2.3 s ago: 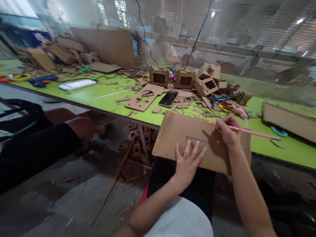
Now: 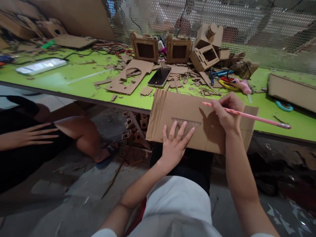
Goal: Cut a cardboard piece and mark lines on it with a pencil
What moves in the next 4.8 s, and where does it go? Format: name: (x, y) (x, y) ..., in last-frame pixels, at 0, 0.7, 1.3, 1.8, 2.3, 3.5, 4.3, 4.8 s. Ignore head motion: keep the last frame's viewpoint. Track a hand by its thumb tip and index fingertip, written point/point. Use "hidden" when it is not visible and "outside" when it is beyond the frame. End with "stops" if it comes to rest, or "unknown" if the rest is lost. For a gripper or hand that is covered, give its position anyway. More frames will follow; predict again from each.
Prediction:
rectangular cardboard sheet: (200, 122) (200, 123) (201, 122) (201, 123) (201, 122) (228, 115) (227, 120) (226, 120)
pink pencil: (245, 115) (245, 115) (212, 120) (208, 122) (208, 122) (295, 154) (247, 125) (244, 127)
clear triangular ruler: (185, 126) (185, 125) (184, 125) (184, 127) (184, 126) (213, 120) (192, 124) (191, 127)
left hand: (184, 142)/(194, 129) (184, 141)/(193, 129) (184, 138)/(193, 130) (184, 139)/(193, 131) (184, 139)/(193, 131) (211, 134)/(223, 125) (195, 138)/(198, 130) (192, 137)/(195, 127)
right hand: (210, 99)/(219, 107) (210, 99)/(218, 108) (182, 110)/(191, 118) (179, 114)/(187, 120) (178, 114)/(186, 120) (292, 125)/(292, 123) (238, 102)/(234, 104) (232, 104)/(230, 107)

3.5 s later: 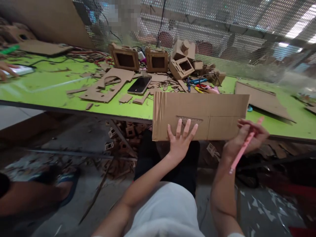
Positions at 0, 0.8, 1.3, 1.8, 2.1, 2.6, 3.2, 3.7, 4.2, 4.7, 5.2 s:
pink pencil: (246, 145) (213, 125) (211, 126) (210, 125) (210, 125) (224, 124) stops
clear triangular ruler: (189, 122) (170, 127) (169, 130) stops
left hand: (189, 135)/(197, 126) (173, 140)/(176, 132) (170, 140)/(173, 129) (170, 141)/(173, 125) stops
right hand: (242, 121)/(243, 120) (203, 106)/(202, 107) (200, 107)/(199, 110) (198, 108)/(198, 111) (198, 108)/(198, 111) (226, 107)/(212, 104) (229, 108)/(213, 106) (222, 108)/(211, 106) (217, 108)/(210, 107) stops

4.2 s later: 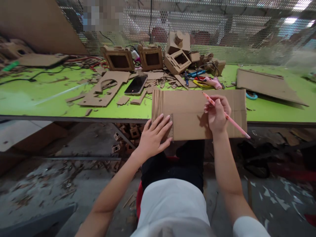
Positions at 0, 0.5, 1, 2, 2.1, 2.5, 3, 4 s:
pink pencil: (226, 115) (227, 114) (227, 114) (262, 138) (257, 136) (192, 142) (191, 140) (206, 136)
right hand: (218, 99)/(210, 99) (220, 99)/(212, 99) (220, 99)/(212, 99) (261, 115)/(259, 115) (255, 120)/(260, 114) (184, 138)/(182, 128) (183, 135)/(181, 125) (186, 119)/(185, 119)

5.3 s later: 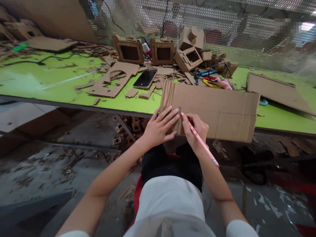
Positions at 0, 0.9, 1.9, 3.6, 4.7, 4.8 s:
rectangular cardboard sheet: (207, 113) (206, 113) hidden (199, 117) (189, 113) (189, 113)
pink pencil: (199, 139) (194, 159) (209, 160) (247, 154) (227, 140) (227, 140)
clear triangular ruler: (176, 121) (176, 121) hidden (180, 127) (175, 115) (175, 115)
right hand: (184, 116)/(182, 116) (183, 133)/(179, 132) (184, 138)/(180, 139) (243, 129)/(253, 138) (229, 121)/(239, 122) (229, 121)/(239, 122)

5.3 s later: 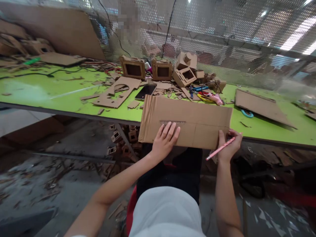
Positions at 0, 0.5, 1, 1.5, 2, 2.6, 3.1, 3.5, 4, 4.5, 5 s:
pink pencil: (221, 149) (220, 148) (220, 149) (220, 149) (220, 149) (220, 149) (224, 151) (200, 115) (187, 108) (198, 111) (210, 114)
right hand: (220, 130)/(229, 131) (221, 130)/(228, 132) (221, 130)/(227, 132) (220, 131)/(228, 132) (221, 131)/(227, 132) (220, 131)/(227, 132) (231, 134)/(236, 131) (170, 115)/(176, 116) (164, 113)/(171, 116) (175, 115)/(182, 118) (186, 117)/(193, 120)

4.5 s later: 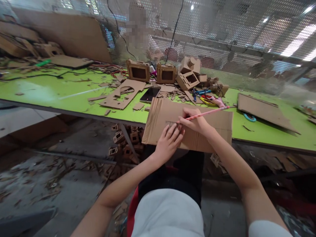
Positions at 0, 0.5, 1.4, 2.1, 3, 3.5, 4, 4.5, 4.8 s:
rectangular cardboard sheet: (188, 126) (188, 127) (188, 127) (194, 130) (192, 132) (201, 129) (188, 132) (187, 131) (184, 132)
pink pencil: (202, 115) (214, 117) (224, 117) (229, 113) (228, 153) (244, 175) (233, 166) (229, 163) (232, 157)
clear triangular ruler: (176, 128) (177, 127) (179, 128) (183, 132) (181, 139) (167, 140) (137, 140) hidden hidden
left hand: (177, 140)/(184, 131) (177, 140)/(185, 130) (178, 140)/(184, 131) (183, 143)/(190, 136) (182, 146)/(188, 144) (162, 149)/(169, 149) (137, 142)/(132, 140) (174, 155)/(173, 146) (177, 143)/(185, 153)
right hand: (180, 117)/(186, 120) (190, 119)/(197, 122) (198, 116)/(203, 121) (211, 117)/(230, 100) (218, 148)/(226, 146) (236, 158)/(245, 168) (225, 153)/(233, 160) (222, 153)/(227, 156) (220, 163)/(231, 149)

